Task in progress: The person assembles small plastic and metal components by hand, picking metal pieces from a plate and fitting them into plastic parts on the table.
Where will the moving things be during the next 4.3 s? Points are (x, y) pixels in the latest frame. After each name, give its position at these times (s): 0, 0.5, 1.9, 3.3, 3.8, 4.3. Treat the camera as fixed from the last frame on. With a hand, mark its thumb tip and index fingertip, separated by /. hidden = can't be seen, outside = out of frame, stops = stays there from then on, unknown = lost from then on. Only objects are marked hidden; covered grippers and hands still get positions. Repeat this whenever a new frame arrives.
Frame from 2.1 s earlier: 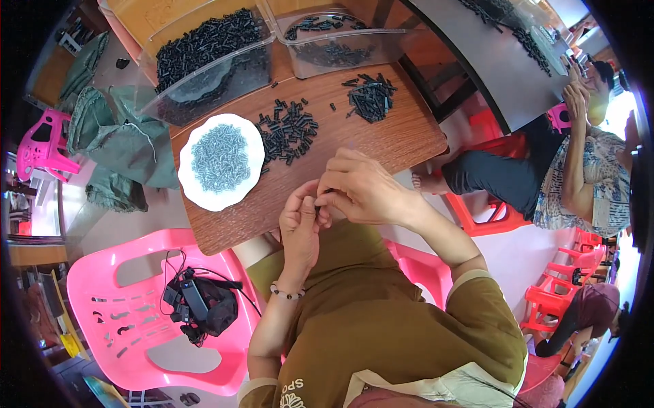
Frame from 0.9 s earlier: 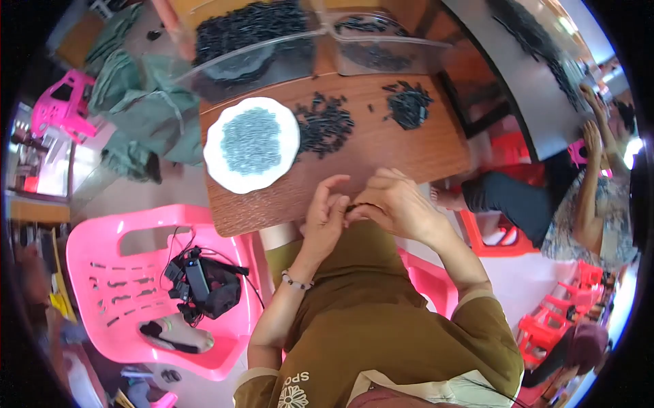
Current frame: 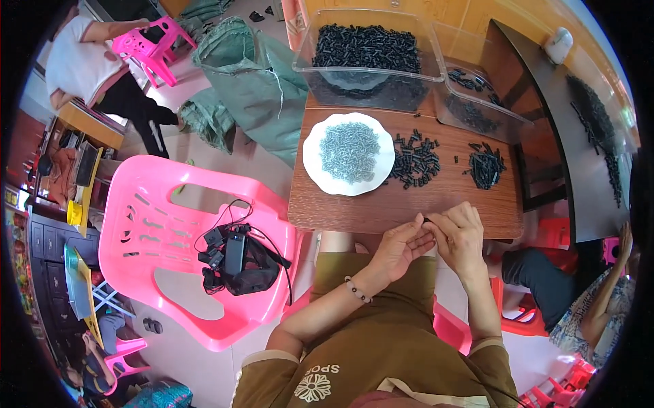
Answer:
black plastic sleeve: (425, 218) (419, 217) (412, 216) (427, 227) (428, 229) (443, 229)
small black plastic insert: hidden hidden (445, 230) (442, 241) (440, 242) (452, 241)
left hand: (416, 217)/(424, 222) (413, 215)/(422, 213) (406, 213)/(414, 212) (420, 225)/(429, 219) (420, 226)/(430, 220) (437, 228)/(447, 222)
right hand: (433, 227)/(434, 217) (453, 217)/(447, 215) (451, 229)/(448, 226) (443, 251)/(444, 238) (440, 252)/(443, 241) (454, 250)/(457, 242)

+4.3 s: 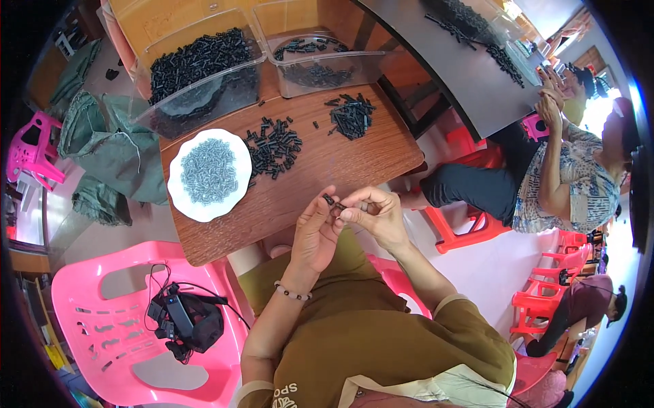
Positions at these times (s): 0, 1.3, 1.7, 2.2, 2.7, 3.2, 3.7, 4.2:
black plastic sleeve: (328, 199) (334, 207) (334, 209) (333, 209) (335, 212) (336, 216) (344, 214) (348, 218)
small black plastic insert: (340, 206) (340, 215) (340, 217) (339, 218) (339, 220) (340, 222) (349, 220) (352, 224)
left hand: (320, 201)/(329, 189) (326, 207)/(333, 199) (326, 210)/(335, 205) (322, 209)/(333, 205) (325, 211)/(334, 206) (326, 215)/(334, 210) (337, 213)/(343, 209) (340, 217)/(351, 217)
right hand: (346, 215)/(346, 205) (344, 222)/(347, 217) (343, 225)/(348, 219) (343, 226)/(347, 220) (344, 225)/(348, 222) (344, 227)/(349, 224) (351, 226)/(357, 222) (354, 230)/(360, 225)

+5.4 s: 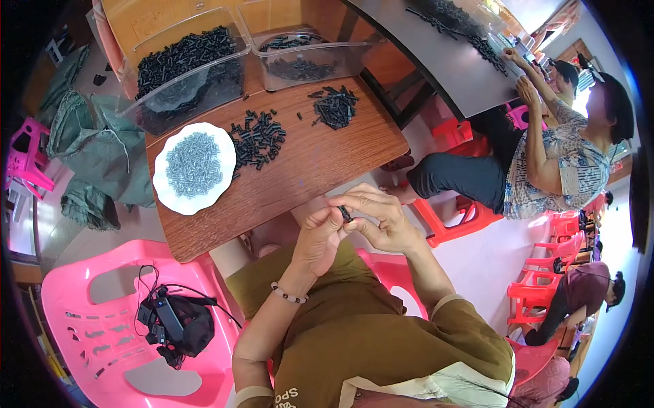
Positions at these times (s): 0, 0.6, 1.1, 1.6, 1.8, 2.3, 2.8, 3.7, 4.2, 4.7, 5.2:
black plastic sleeve: (343, 212) (353, 218) (353, 219) (353, 220) (355, 221) (341, 208) (330, 199) (327, 198) (308, 190) (305, 185) (303, 155)
left hand: (333, 211)/(344, 212) (344, 218)/(351, 217) (342, 217)/(355, 217) (346, 219)/(355, 220) (348, 220)/(358, 221) (333, 207)/(343, 204) (321, 198)/(332, 195) (317, 198)/(328, 196) (296, 192)/(309, 187) (295, 191)/(305, 180) (292, 189)/(299, 176)
right hand: (353, 221)/(337, 199) (363, 224)/(347, 207) (358, 229)/(348, 205) (356, 234)/(347, 208) (357, 228)/(349, 208) (348, 223)/(345, 190) (438, 272)/(427, 241) (411, 290)/(407, 250) (314, 207)/(313, 172) (322, 202)/(322, 176) (315, 161)/(323, 150)

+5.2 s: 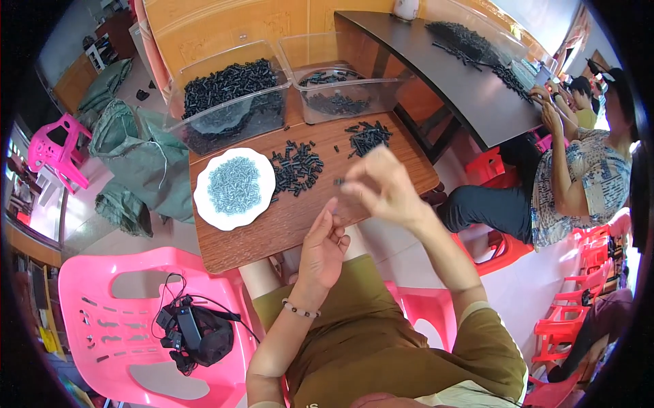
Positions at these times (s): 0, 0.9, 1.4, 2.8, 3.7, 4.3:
left hand: (327, 214)/(334, 203) (327, 237)/(336, 227) (325, 238)/(333, 228) (312, 232)/(324, 227) (297, 228)/(313, 225) (299, 230)/(302, 220)
right hand: (350, 189)/(357, 179) (330, 159)/(329, 156) (308, 168)/(308, 161) (303, 165)/(305, 159) (315, 225)/(314, 220) (322, 229)/(314, 220)

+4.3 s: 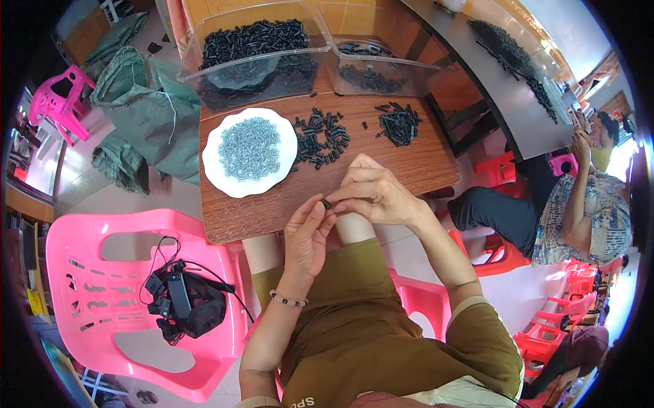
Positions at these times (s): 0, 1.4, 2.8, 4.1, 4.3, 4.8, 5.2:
right hand: (344, 209)/(337, 199) (340, 198)/(333, 189) (323, 164)/(319, 156) (267, 159)/(268, 157) (264, 161)/(266, 160) (262, 162)/(269, 159) (259, 152)/(267, 150)

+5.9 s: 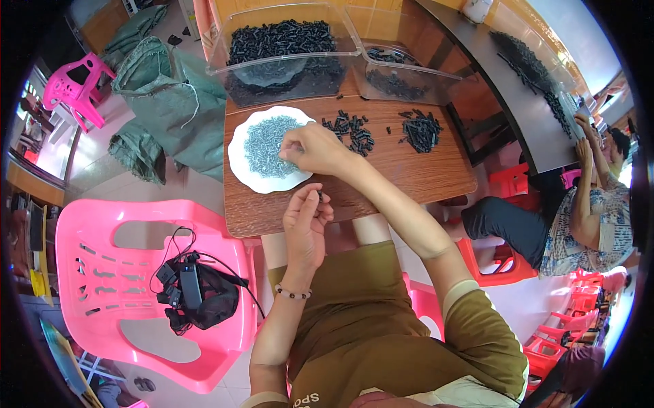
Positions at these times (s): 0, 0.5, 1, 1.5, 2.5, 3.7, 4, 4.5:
black plastic sleeve: (319, 197) hidden hidden hidden hidden (318, 166) (342, 180) (344, 186)
small metal spring: hidden (287, 144) (289, 147) (289, 148) (290, 150) (322, 158) (348, 170) (358, 182)
left hand: (313, 193)/(318, 185) (288, 154)/(282, 148) (292, 155)/(289, 152) (281, 152)/(285, 154) (285, 152)/(291, 152) (315, 169)/(318, 157) (344, 184)/(343, 172) (334, 185)/(343, 181)
right hand: (288, 156)/(291, 150) (291, 140)/(291, 142) (294, 145)/(295, 146) (293, 140)/(291, 140) (293, 145)/(292, 146) (330, 155)/(326, 155) (355, 169)/(352, 168) (367, 183)/(366, 181)

